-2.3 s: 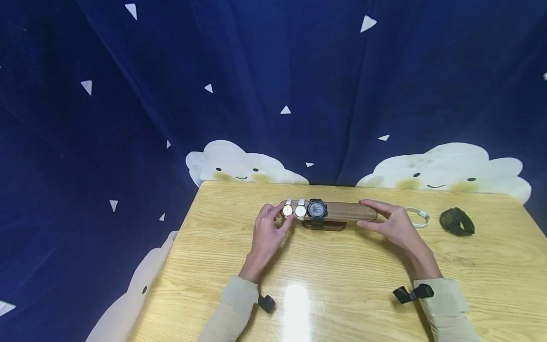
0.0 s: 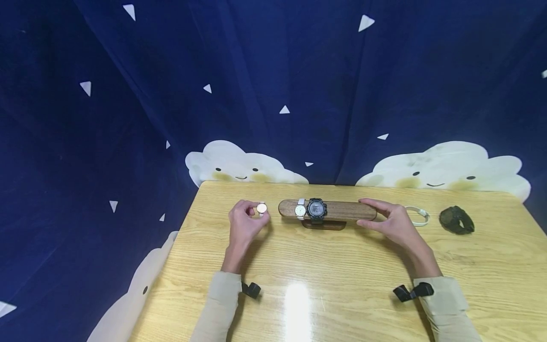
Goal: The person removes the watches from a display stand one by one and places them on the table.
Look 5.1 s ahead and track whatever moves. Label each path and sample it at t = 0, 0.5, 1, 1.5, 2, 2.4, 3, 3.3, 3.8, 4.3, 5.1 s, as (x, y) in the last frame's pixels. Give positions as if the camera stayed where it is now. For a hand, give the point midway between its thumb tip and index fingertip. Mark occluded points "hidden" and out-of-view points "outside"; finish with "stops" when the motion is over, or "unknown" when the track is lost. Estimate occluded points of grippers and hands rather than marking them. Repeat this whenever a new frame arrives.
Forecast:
small rose-gold watch with white strap: (262, 209) (257, 212) (261, 217) (263, 218) (263, 220) (263, 220) (258, 221) stops
left hand: (266, 210) (261, 213) (264, 218) (264, 220) (263, 223) (262, 222) (268, 207) (275, 204) (289, 210) (298, 213) (302, 213)

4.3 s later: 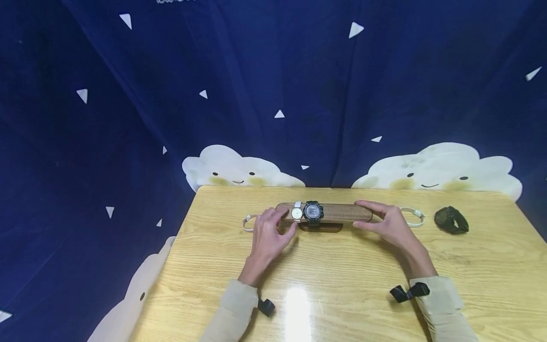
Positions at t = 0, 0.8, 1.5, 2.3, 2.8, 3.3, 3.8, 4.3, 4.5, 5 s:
silver watch with white strap: (297, 213) (296, 213) (296, 213) (293, 213) (286, 212) (278, 210) (269, 208) (255, 206) (252, 204) (239, 205)
left hand: (295, 216) (299, 215) (299, 213) (294, 214) (289, 213) (280, 212) (271, 210) (257, 207) (254, 207) (242, 208)

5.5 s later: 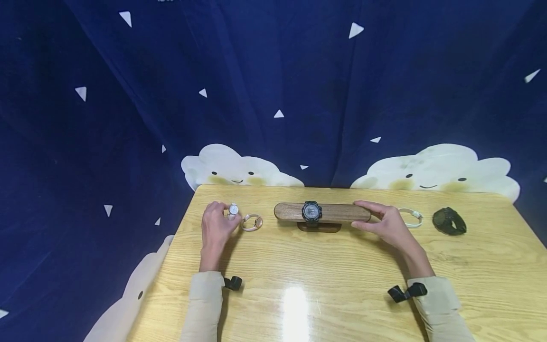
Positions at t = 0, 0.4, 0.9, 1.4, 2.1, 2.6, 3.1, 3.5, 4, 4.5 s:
left hand: (236, 212) (237, 217) (237, 219) (237, 216) (266, 206) (286, 212) (308, 216) (314, 215) stops

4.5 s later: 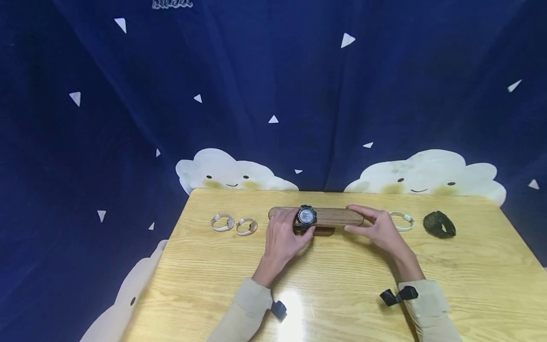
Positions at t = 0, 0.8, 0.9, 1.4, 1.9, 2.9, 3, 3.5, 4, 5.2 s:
black digital sports watch: (306, 217) (306, 216) (307, 217) (306, 216) (306, 217) (294, 215) (292, 215) (286, 215) (278, 214) (250, 213)
left hand: (308, 218) (309, 218) (309, 218) (309, 219) (308, 218) (298, 217) (296, 216) (290, 217) (281, 215) (253, 215)

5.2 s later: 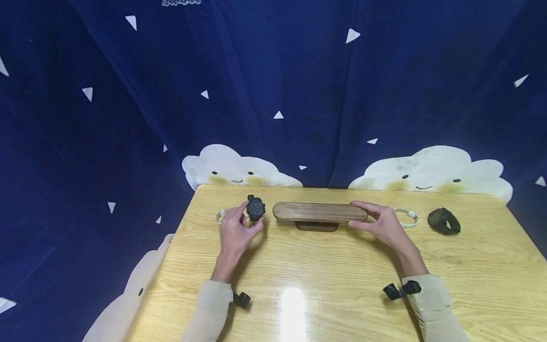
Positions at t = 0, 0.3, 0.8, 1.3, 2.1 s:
black digital sports watch: (255, 208) (247, 212) (234, 220) (218, 228) (213, 233)
left hand: (258, 210) (250, 214) (237, 221) (221, 229) (215, 235)

